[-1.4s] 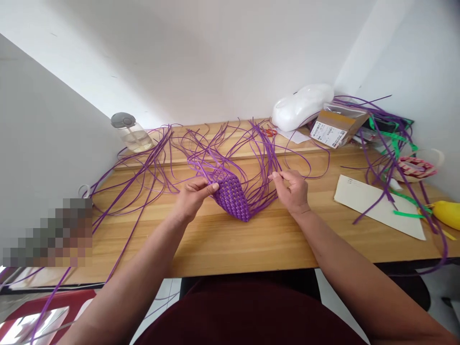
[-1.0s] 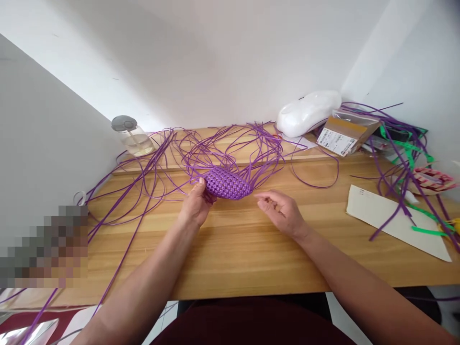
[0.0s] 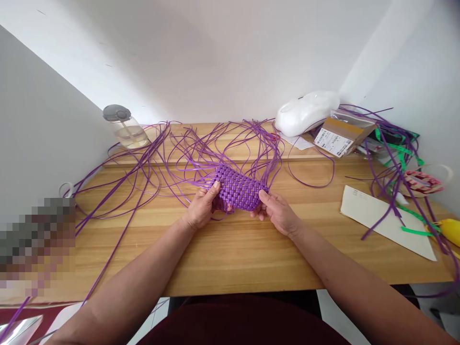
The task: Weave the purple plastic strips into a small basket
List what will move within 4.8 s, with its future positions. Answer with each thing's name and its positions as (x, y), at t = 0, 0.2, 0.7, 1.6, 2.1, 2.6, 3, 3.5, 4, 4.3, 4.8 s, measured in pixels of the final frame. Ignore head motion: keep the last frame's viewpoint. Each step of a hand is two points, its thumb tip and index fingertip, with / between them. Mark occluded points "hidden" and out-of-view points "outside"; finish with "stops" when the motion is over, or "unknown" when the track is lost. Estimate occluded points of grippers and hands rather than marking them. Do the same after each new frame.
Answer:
left hand: (223, 183)/(228, 190) (222, 182)/(227, 188) (217, 183)/(220, 186) (216, 181)/(219, 179) (216, 181)/(218, 183) (213, 179)/(210, 184) (207, 178)/(209, 181) (209, 179)/(211, 180) (200, 171)/(213, 181) (212, 178)/(215, 184) (213, 177)/(215, 181)

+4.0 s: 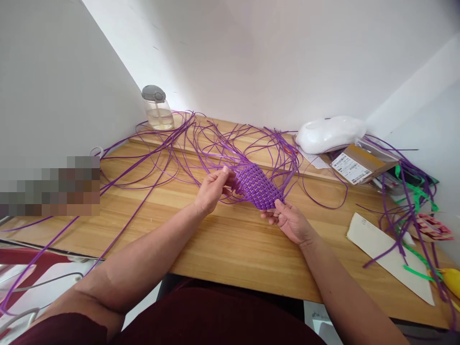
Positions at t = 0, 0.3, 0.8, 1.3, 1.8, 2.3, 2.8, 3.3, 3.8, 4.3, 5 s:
partly woven purple basket: (257, 187) (259, 187) (253, 185) (258, 187) (257, 190) (254, 189) (246, 185) (248, 186) (247, 182) (267, 195) (274, 197)
left hand: (229, 166)/(235, 178) (239, 176)/(238, 181) (234, 175)/(235, 178) (244, 182)/(240, 181) (241, 185)/(240, 179) (243, 188)/(244, 181) (239, 183)/(240, 177) (233, 177)/(231, 176) (236, 177)/(231, 180) (280, 194)/(274, 193) (293, 194)/(296, 187)
right hand: (274, 200)/(266, 204) (274, 200)/(267, 204) (275, 203)/(270, 201) (268, 201)/(268, 199) (266, 210)/(265, 207) (268, 205)/(268, 197) (269, 203)/(268, 202) (271, 204)/(272, 199) (273, 204)/(271, 203) (260, 207)/(267, 196) (278, 200)/(286, 185)

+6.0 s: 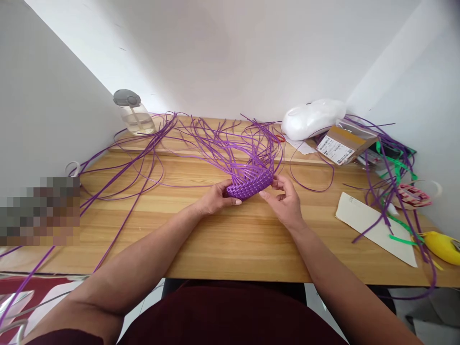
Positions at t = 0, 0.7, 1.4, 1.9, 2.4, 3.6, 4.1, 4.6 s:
left hand: (243, 204)/(243, 184) (240, 196)/(230, 184) (236, 189)/(229, 179) (236, 188)/(232, 176) (239, 191)/(230, 177) unknown
right hand: (262, 191)/(273, 175) (260, 189)/(267, 186) (253, 192)/(261, 192) (255, 191)/(262, 189) (254, 192)/(260, 190) (256, 195)/(259, 189) (256, 196)/(259, 190) (254, 198)/(262, 195)

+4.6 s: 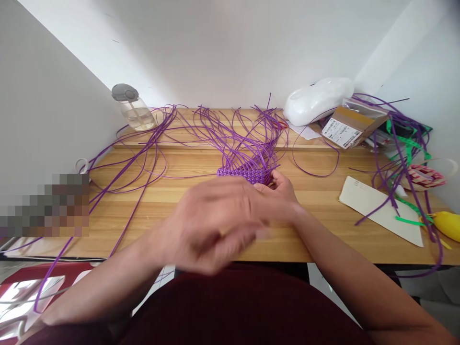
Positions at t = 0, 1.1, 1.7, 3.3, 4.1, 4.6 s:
partly woven purple basket: (246, 174) (239, 174) (227, 170) (235, 184) (235, 193) (230, 187)
right hand: (254, 184)/(262, 182) (262, 180)/(262, 178) (263, 171)/(272, 168) (258, 136)/(272, 142) (162, 99)/(163, 90) (177, 62)/(184, 77)

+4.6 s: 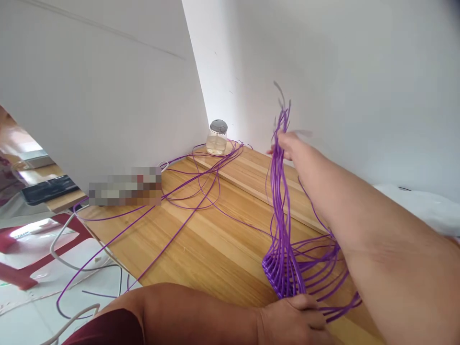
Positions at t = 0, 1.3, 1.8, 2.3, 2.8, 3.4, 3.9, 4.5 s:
partly woven purple basket: (285, 275) hidden (305, 267) (298, 268) (308, 285) (318, 290) (325, 282) (309, 264)
right hand: (279, 129)/(275, 138) outside outside (304, 273)/(315, 258) (312, 297)/(325, 256) (316, 295)/(330, 251) (323, 286)/(351, 261) (316, 277)/(349, 263)

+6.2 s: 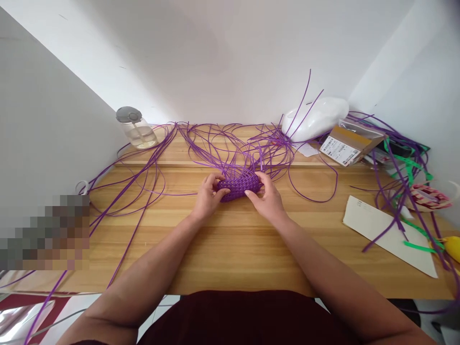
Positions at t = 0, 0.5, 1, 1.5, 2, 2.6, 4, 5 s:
right hand: (248, 190)/(254, 172) (250, 193)/(258, 177) stops

